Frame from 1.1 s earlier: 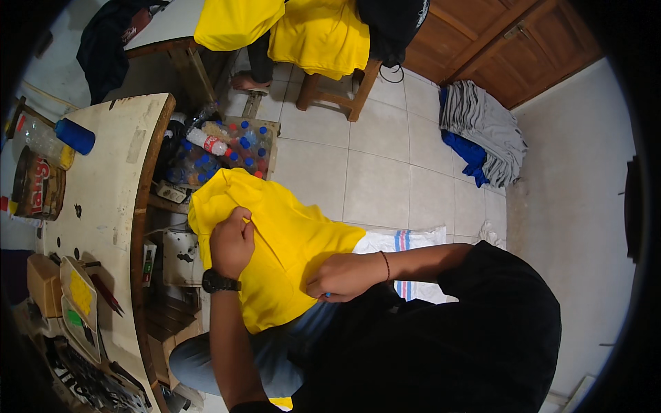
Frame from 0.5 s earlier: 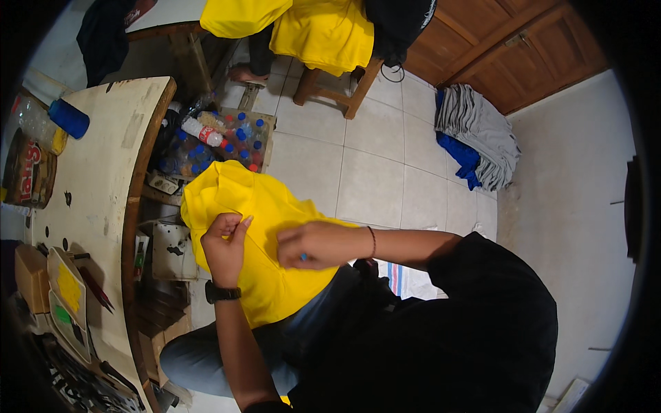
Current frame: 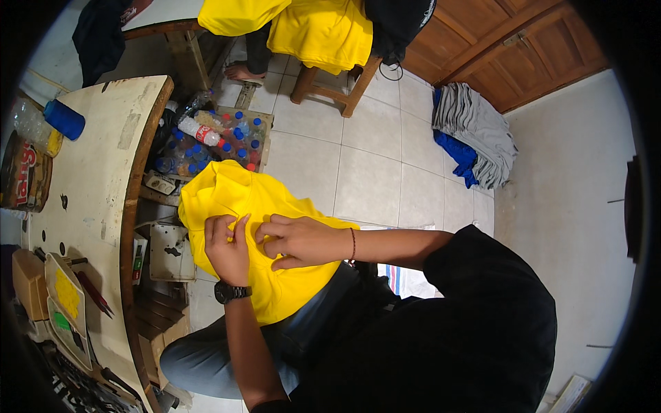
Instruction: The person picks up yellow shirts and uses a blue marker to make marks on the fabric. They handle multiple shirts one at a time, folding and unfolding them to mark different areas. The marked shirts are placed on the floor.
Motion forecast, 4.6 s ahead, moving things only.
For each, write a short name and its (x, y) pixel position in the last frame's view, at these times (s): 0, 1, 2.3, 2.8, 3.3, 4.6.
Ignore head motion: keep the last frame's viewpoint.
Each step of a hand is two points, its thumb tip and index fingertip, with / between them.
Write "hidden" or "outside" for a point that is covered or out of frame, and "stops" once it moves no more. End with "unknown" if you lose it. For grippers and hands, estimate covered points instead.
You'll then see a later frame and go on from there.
blue marker: (292, 245) (268, 218) (250, 203) (269, 197) (288, 190) (230, 239)
left hand: (242, 220)/(233, 222) (273, 256)/(240, 224) (275, 261)/(239, 226) (272, 259)/(238, 224) (269, 260)/(234, 228) outside
right hand: (281, 270)/(272, 257) (263, 206)/(271, 211) (244, 209)/(253, 204) (239, 229)/(248, 219) (278, 190)/(281, 206) (218, 249)/(231, 250)

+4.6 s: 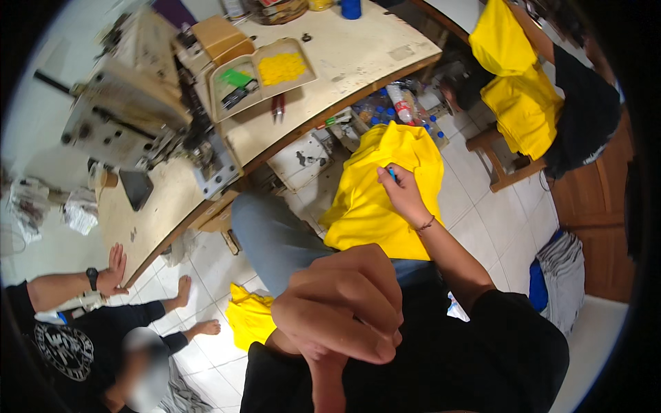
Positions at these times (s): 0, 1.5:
blue marker: (393, 173) (372, 166)
left hand: outside/(392, 352) (310, 350)/(323, 346)
right hand: (380, 171)/(382, 182) (359, 168)/(365, 178)

